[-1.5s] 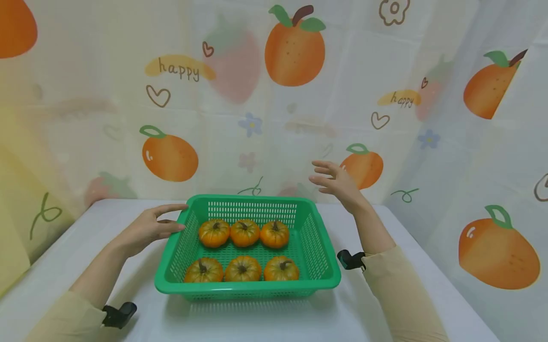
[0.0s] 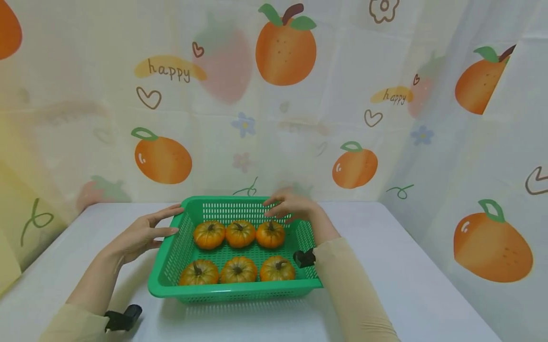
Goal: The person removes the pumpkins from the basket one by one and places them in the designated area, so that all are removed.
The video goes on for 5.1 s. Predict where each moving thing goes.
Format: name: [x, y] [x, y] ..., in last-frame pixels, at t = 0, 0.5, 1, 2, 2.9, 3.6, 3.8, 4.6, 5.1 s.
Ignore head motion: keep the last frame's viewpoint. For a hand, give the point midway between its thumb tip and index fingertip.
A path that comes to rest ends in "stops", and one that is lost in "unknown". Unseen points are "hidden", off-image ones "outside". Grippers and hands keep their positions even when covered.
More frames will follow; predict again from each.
small orange pumpkin: [271, 236] [271, 236] [269, 237] [271, 235] [277, 206] [303, 192] [311, 191] [332, 211] [334, 223]
right hand: [259, 210] [260, 221] [260, 229] [265, 232] [273, 206] [298, 190] [307, 189] [327, 207] [331, 219]

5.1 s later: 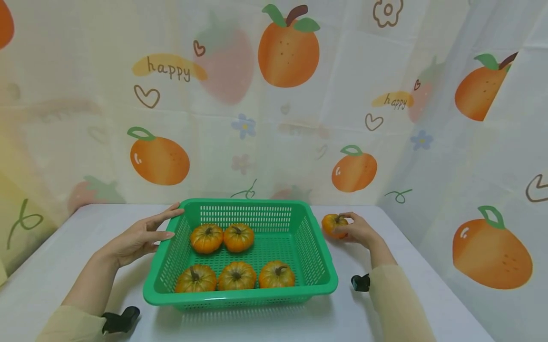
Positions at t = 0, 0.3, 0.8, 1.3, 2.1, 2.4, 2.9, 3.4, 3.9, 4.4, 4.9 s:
right hand: [331, 223] [331, 227] [331, 229] [333, 227] [339, 194] [336, 183] [321, 173] [301, 170] [288, 170] [266, 178] [246, 202]

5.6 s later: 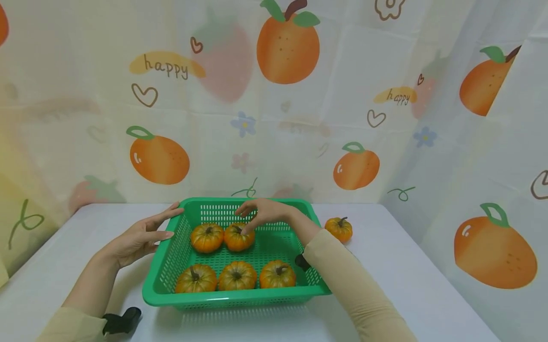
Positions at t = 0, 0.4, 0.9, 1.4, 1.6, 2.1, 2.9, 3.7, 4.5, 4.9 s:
small orange pumpkin: [239, 237] [239, 237] [238, 240] [239, 240] [239, 240] [240, 239] [243, 229] [248, 216] [269, 199] [279, 197]
right hand: [233, 221] [233, 226] [235, 236] [237, 235] [238, 235] [239, 235] [243, 225] [248, 212] [268, 199] [278, 197]

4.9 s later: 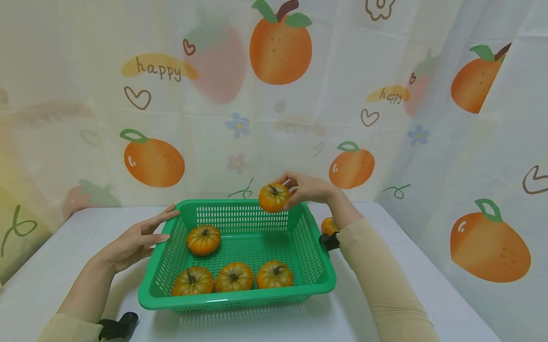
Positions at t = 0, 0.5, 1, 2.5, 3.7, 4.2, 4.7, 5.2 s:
small orange pumpkin: [274, 198] [290, 197] [308, 193] [355, 205] [365, 227] stops
right hand: [274, 198] [290, 196] [308, 194] [351, 206] [361, 228] [360, 229] [360, 229] [362, 220]

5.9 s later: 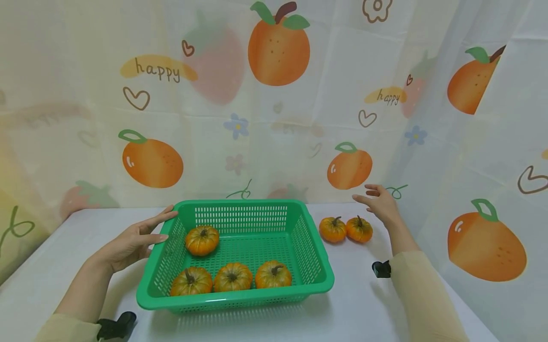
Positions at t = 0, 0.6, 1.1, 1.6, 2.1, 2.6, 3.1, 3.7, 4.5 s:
right hand: [353, 189] [322, 166] [294, 161] [263, 166] [233, 179] [210, 194] [201, 208] [197, 225] [196, 233]

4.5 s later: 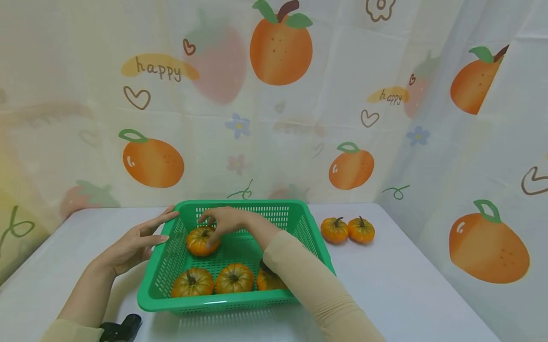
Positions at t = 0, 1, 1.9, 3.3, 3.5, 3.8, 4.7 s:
small orange pumpkin: [202, 242] [201, 244] [201, 244] [217, 219] [222, 214] [229, 209] [258, 194]
right hand: [197, 233] [198, 238] [199, 240] [214, 215] [219, 211] [225, 206] [253, 192]

